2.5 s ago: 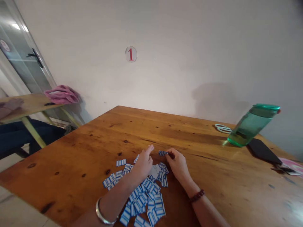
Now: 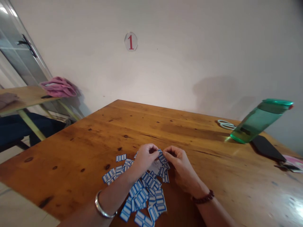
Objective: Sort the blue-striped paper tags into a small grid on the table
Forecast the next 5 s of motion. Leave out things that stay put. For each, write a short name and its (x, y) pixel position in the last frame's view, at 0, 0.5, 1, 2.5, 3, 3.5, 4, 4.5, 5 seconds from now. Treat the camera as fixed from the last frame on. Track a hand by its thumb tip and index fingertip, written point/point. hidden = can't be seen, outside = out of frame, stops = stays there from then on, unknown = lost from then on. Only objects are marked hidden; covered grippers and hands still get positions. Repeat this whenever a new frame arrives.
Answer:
small stack of blue-striped paper tags: (161, 154) (162, 156) (178, 148) hidden (175, 147) stops
bunch of blue-striped paper tags: hidden hidden hidden hidden (140, 154) (140, 154) (139, 155) (157, 152) (160, 158)
left hand: (160, 153)/(160, 154) (157, 154)/(161, 154) (149, 142)/(152, 139) (138, 141)/(142, 143) (135, 153)/(142, 148) (136, 153)/(141, 151) (135, 154)/(139, 154) (163, 155)/(159, 155) (162, 153)/(163, 156)
right hand: (162, 153)/(163, 156) (164, 156)/(165, 160) (178, 143)/(178, 147) unknown

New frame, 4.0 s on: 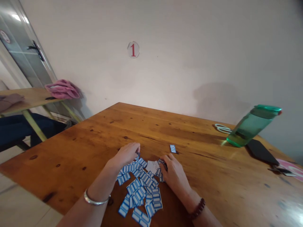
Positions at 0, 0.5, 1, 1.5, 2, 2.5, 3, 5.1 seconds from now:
bunch of blue-striped paper tags: (138, 155) (155, 152) (158, 158) (148, 146) (149, 146) (148, 146) (148, 147) (159, 154)
left hand: (135, 154)/(138, 155) (160, 155)/(157, 155) (159, 154)/(160, 156) (150, 144)/(151, 144) (142, 138)/(151, 143) (141, 138)/(150, 143) (141, 138)/(150, 142) (159, 153)/(159, 153)
right hand: (163, 163)/(159, 162) (159, 160)/(159, 163) (160, 159)/(162, 165) (156, 165)/(151, 163) (155, 167)/(149, 164) (154, 168)/(149, 164) (155, 168)/(152, 167) (164, 153)/(167, 158)

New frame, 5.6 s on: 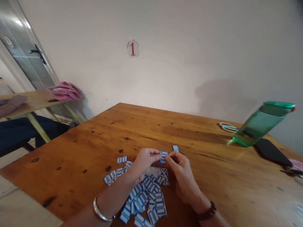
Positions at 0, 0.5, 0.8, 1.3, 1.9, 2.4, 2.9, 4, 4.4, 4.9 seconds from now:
bunch of blue-striped paper tags: (163, 157) (163, 157) (163, 156) (149, 141) (148, 141) (148, 140) (147, 140) (156, 148) (160, 152) (163, 154)
left hand: (167, 157)/(166, 158) (166, 156)/(166, 158) (166, 156)/(164, 157) (148, 140)/(148, 140) (147, 139)/(147, 139) (147, 140)/(148, 140) (146, 139)/(147, 139) (158, 148)/(158, 148) (161, 152)/(161, 152) (166, 155)/(166, 154)
right hand: (165, 155)/(167, 160) (165, 155)/(167, 160) (165, 155)/(166, 161) (157, 169)/(155, 172) (145, 197)/(139, 196) (144, 193)/(137, 193) (137, 203)/(128, 200) (162, 155)/(163, 156) (163, 153)/(166, 157) (164, 153)/(167, 157)

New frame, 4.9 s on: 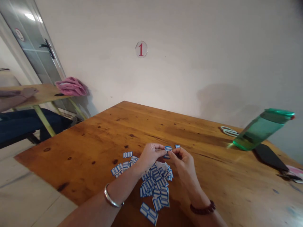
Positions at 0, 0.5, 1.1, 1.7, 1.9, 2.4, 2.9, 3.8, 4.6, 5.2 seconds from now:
bunch of blue-striped paper tags: (168, 151) (160, 145) (154, 139) (154, 139) (154, 138) (154, 138) (155, 140) (164, 149) (167, 151) (169, 153)
blue-striped paper tag: hidden hidden hidden (144, 186) (143, 186) (139, 198) (151, 181) (170, 153) (171, 152) hidden
left hand: (171, 152)/(170, 152) (163, 144)/(162, 145) (154, 138)/(156, 138) (154, 137)/(155, 138) (153, 137)/(154, 138) (153, 137)/(155, 137) (155, 138)/(155, 139) (165, 150)/(164, 149) (169, 150)/(166, 151) (172, 154)/(171, 155)
right hand: (168, 151)/(170, 155) (167, 152)/(168, 154) (153, 178)/(147, 180) (152, 181)/(141, 177) (153, 186)/(141, 193) (143, 199)/(140, 196) (143, 194)/(136, 198) (170, 152)/(170, 158) stops

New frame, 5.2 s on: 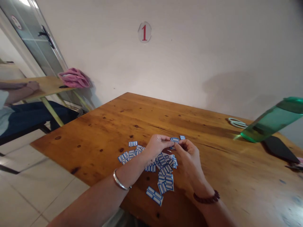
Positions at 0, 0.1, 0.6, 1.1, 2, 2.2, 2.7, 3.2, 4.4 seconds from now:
bunch of blue-striped paper tags: (174, 142) (174, 142) (172, 142) (157, 126) (150, 121) (152, 122) (152, 123) (168, 135) (174, 142)
blue-striped paper tag: hidden hidden hidden hidden (139, 173) (138, 174) (137, 176) (173, 143) (174, 143)
left hand: (178, 143)/(176, 144) (178, 143)/(176, 145) (176, 142)/(174, 144) (158, 125)/(156, 126) (150, 120)/(149, 121) (151, 121)/(149, 122) (151, 122)/(150, 122) (169, 134)/(168, 137) (178, 141)/(175, 142)
right hand: (175, 142)/(178, 146) (175, 142)/(177, 146) (174, 142)/(175, 145) (161, 157)/(154, 159) (146, 169)/(141, 167) (144, 172)/(140, 172) (140, 179)/(136, 171) (171, 143)/(170, 147) (177, 139)/(176, 143)

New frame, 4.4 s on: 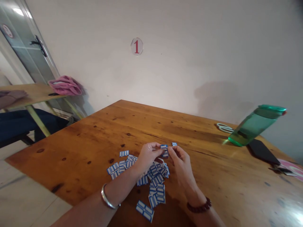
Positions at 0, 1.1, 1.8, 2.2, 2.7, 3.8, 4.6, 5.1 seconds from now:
bunch of blue-striped paper tags: (164, 151) (163, 150) (164, 150) (162, 148) (164, 149) (173, 147) (163, 154) (164, 155)
right hand: (168, 147)/(167, 152) (166, 150)/(166, 154) (165, 151)/(166, 154) (172, 148)/(171, 152) (169, 149)/(170, 153) (173, 147)/(174, 150) (167, 155)/(165, 157) (167, 155)/(165, 157)

